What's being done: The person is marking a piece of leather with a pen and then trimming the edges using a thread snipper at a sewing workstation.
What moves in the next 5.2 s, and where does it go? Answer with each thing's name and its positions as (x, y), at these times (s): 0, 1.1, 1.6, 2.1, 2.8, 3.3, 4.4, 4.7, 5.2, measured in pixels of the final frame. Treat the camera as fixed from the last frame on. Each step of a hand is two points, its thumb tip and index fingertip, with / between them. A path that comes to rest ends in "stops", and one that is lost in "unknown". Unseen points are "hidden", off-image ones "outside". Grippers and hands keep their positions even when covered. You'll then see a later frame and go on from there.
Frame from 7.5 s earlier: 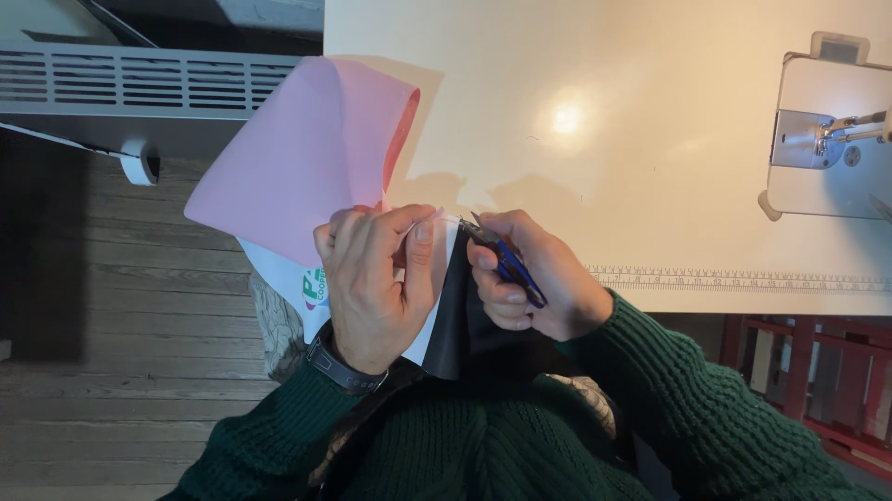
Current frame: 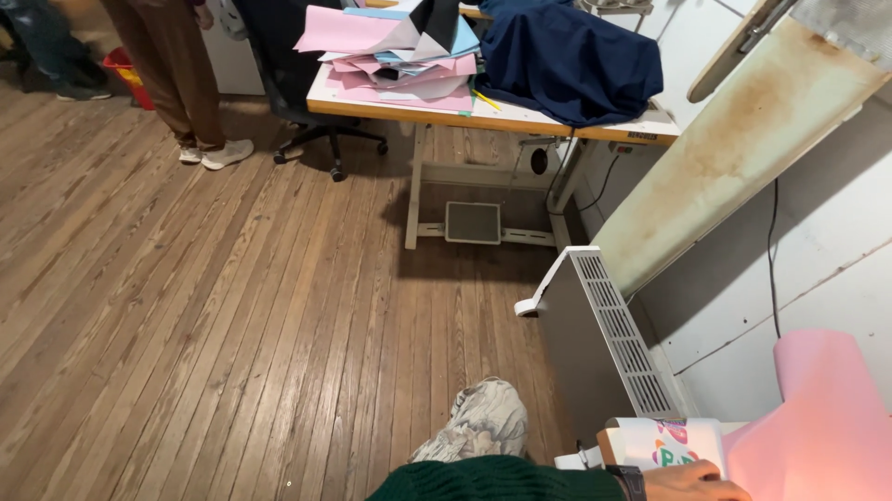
pink, white and black sewn leather piece: (760, 438) outside outside outside outside outside outside outside outside
left hand: (732, 492)/(745, 500) outside outside outside outside outside outside outside outside

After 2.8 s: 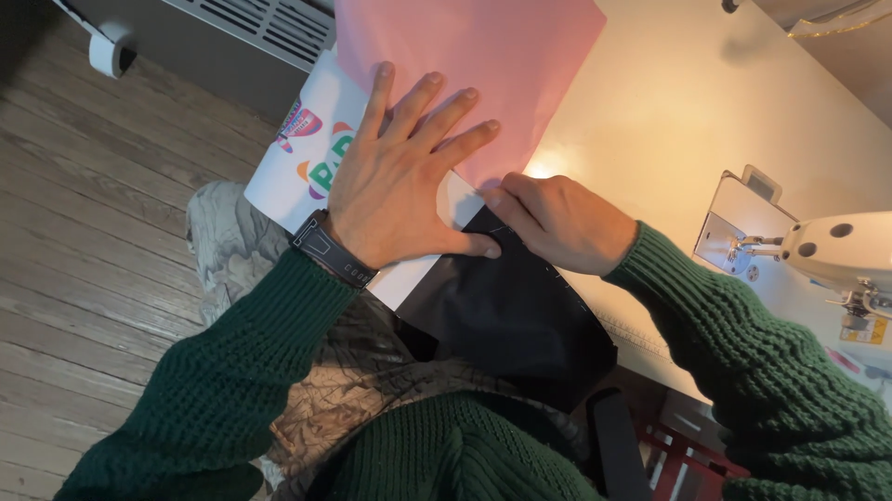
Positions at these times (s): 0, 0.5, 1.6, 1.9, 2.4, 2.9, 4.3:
pink, white and black sewn leather piece: (439, 153) (432, 151) (431, 149) (424, 150) stops
blue and black thread snipper: (496, 202) (493, 202) (493, 203) (492, 201) (488, 199) (495, 199) (519, 249)
left hand: (495, 248)/(496, 123) (496, 250)/(492, 120) (502, 249)/(475, 105) (505, 249)/(465, 95) (511, 255)/(463, 95) (508, 258)/(462, 92) (520, 272)/(545, 187)
right hand: (495, 201)/(511, 220) (496, 204)/(501, 200) (496, 204)/(507, 216) (495, 203)/(505, 214) (495, 202)/(503, 210) (495, 202)/(508, 213) (525, 251)/(544, 271)

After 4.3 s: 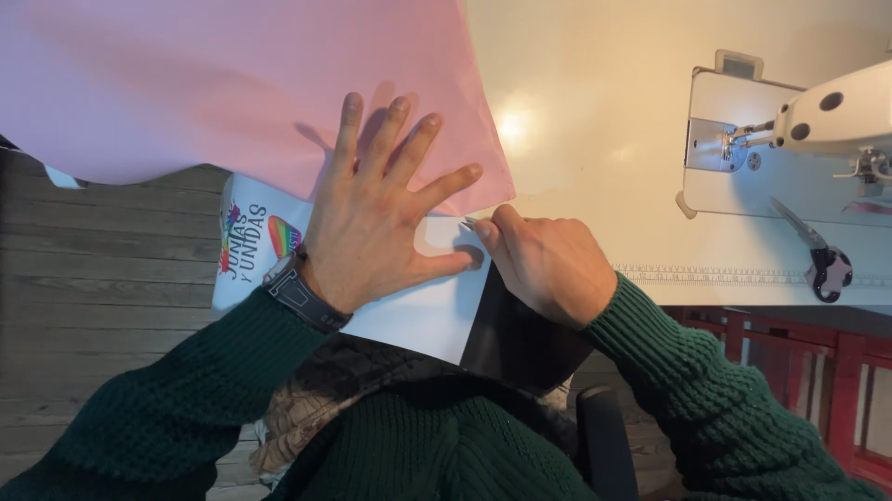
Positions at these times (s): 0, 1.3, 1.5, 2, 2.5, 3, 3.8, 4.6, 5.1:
pink, white and black sewn leather piece: (341, 174) (341, 180) (341, 180) (342, 183) (338, 184) (339, 185) (333, 184) (341, 142) (336, 147)
blue and black thread snipper: (479, 228) (478, 226) (478, 226) (486, 226) (474, 222) (481, 223) (454, 226) (455, 205) (453, 204)
left hand: (481, 254)/(477, 162) (478, 251)/(469, 151) (476, 254)/(471, 153) (480, 258)/(470, 146) (480, 256)/(469, 147) (477, 259)/(459, 137) (487, 256)/(447, 123) (442, 221)/(433, 160) (441, 225)/(425, 153)
right hand: (485, 229)/(512, 241) (487, 230)/(503, 226) (486, 228)/(500, 224) (496, 230)/(519, 234) (482, 225)/(501, 228) (488, 226)/(508, 233) (461, 230)/(487, 233) (462, 206)/(484, 215) (459, 212)/(479, 209)

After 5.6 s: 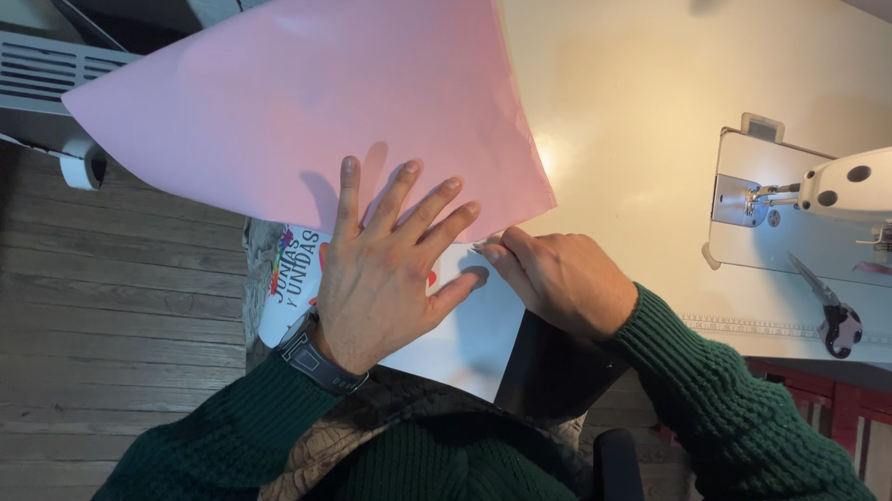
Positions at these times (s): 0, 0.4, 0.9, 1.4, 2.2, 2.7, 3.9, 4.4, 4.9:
pink, white and black sewn leather piece: (383, 195) (391, 198) (400, 200) (399, 194) (402, 200) (405, 206) (400, 209) stops
blue and black thread snipper: (485, 249) (481, 250) (483, 251) (478, 251) (461, 242) (467, 242) (457, 242) (449, 241) (448, 244)
left hand: (483, 278)/(473, 204) (487, 279)/(476, 206) (493, 278)/(477, 197) (492, 282)/(471, 186) (453, 276)/(437, 209) (461, 279)/(439, 207) (465, 281)/(438, 196) (469, 281)/(432, 187) (470, 280)/(428, 184)
right hand: (493, 258)/(510, 256) (491, 258)/(499, 254) (494, 259)/(511, 259) (482, 260)/(502, 259) (471, 247)/(491, 259) (477, 247)/(474, 251) (464, 247)/(492, 254) (457, 248)/(483, 253) (450, 248)/(482, 255)

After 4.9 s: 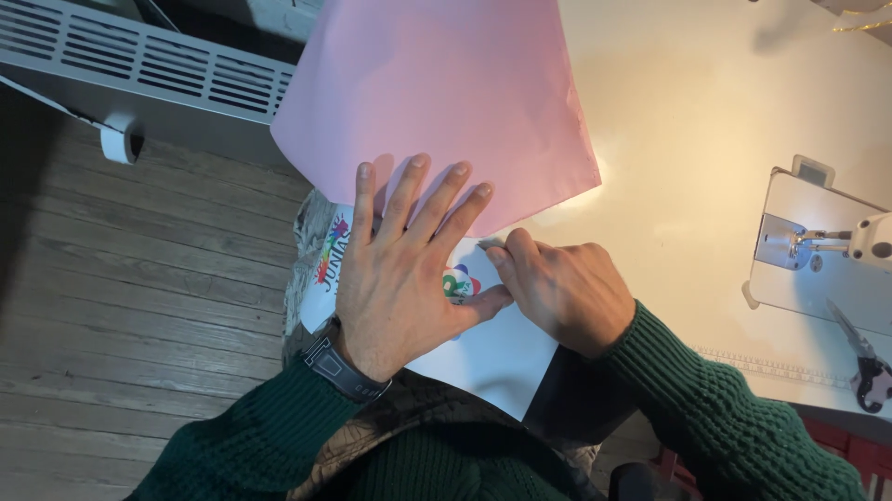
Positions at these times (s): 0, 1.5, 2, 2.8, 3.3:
pink, white and black sewn leather piece: (449, 206) (445, 203) (434, 206) (419, 208) (416, 202)
blue and black thread snipper: (492, 249) (483, 238) (483, 242) (483, 238) (464, 227)
left hand: (516, 289)/(485, 187) (482, 272)/(467, 196) (499, 270)/(460, 178) (504, 269)/(434, 162) (489, 268)/(434, 160)
right hand: (494, 254)/(525, 264) (491, 246)/(514, 246) (487, 248)/(513, 251) (489, 240)/(519, 249) (466, 230)/(503, 242)

